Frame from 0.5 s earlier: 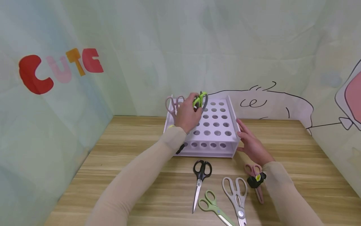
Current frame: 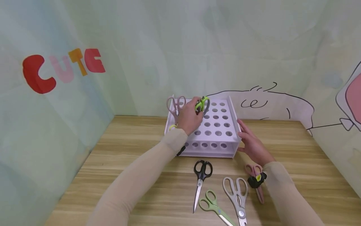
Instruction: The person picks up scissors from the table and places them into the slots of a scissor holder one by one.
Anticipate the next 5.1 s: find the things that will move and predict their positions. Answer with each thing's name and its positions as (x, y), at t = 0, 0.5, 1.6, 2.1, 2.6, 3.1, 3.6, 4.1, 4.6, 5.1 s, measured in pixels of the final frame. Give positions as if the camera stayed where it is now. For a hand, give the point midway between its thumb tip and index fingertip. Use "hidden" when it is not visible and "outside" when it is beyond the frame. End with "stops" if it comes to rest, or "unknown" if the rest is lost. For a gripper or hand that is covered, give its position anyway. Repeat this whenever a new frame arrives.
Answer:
left hand: (195, 106) (195, 109) (194, 108) (192, 107) (193, 112) (191, 126) (194, 141) (197, 148) (197, 157) (197, 161)

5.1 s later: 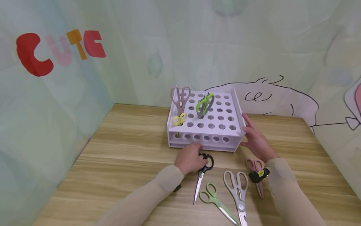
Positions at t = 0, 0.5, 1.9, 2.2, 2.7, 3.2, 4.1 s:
black-handled scissors: (201, 174) (201, 174) (198, 172) (198, 172) (195, 172) (194, 167) (194, 141)
left hand: (198, 154) (198, 160) (199, 155) (199, 157) (196, 157) (194, 149) (191, 122)

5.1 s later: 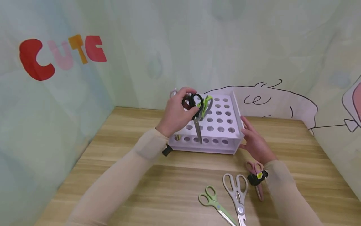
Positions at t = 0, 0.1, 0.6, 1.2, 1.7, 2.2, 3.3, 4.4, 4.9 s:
black-handled scissors: (196, 117) (196, 116) (197, 111) (201, 116) (203, 115) (203, 117) (203, 123) stops
left hand: (190, 100) (190, 99) (192, 95) (198, 101) (201, 106) (201, 110) (201, 117) stops

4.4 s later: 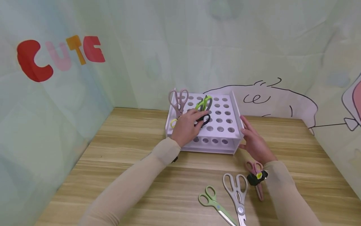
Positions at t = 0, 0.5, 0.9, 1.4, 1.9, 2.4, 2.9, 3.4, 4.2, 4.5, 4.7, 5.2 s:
pale green scissors: (216, 205) (216, 205) (216, 205) (216, 205) (216, 205) (216, 205) (216, 205) (216, 205) (212, 193) (211, 187) (210, 186) (207, 180)
left hand: (199, 116) (198, 118) (196, 117) (195, 121) (197, 137) (202, 159) (204, 183) (204, 192) (201, 181) (201, 175) (201, 174) (199, 170)

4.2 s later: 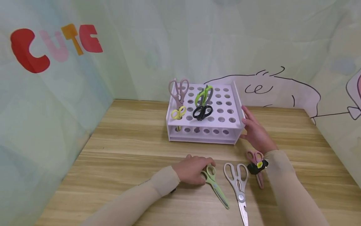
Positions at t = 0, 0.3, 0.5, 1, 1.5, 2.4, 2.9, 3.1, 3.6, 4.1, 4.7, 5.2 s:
pale green scissors: (213, 183) (212, 178) (211, 177) (208, 171) (203, 167) (209, 164) (211, 153) (212, 148) (212, 137) (214, 126) (220, 110) (223, 110)
left hand: (202, 172) (202, 167) (202, 166) (200, 161) (200, 153) (204, 151) (205, 141) (207, 136) (206, 125) (209, 116) (212, 102) (218, 102)

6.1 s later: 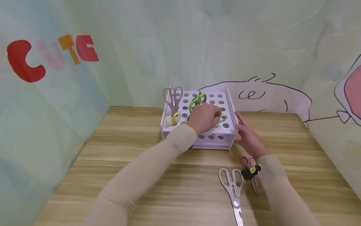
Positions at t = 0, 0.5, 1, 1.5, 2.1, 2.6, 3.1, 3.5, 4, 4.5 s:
left hand: (213, 116) (211, 120) (210, 119) (210, 107) (193, 91) (173, 92) (161, 103) (162, 114) (165, 119) (165, 119)

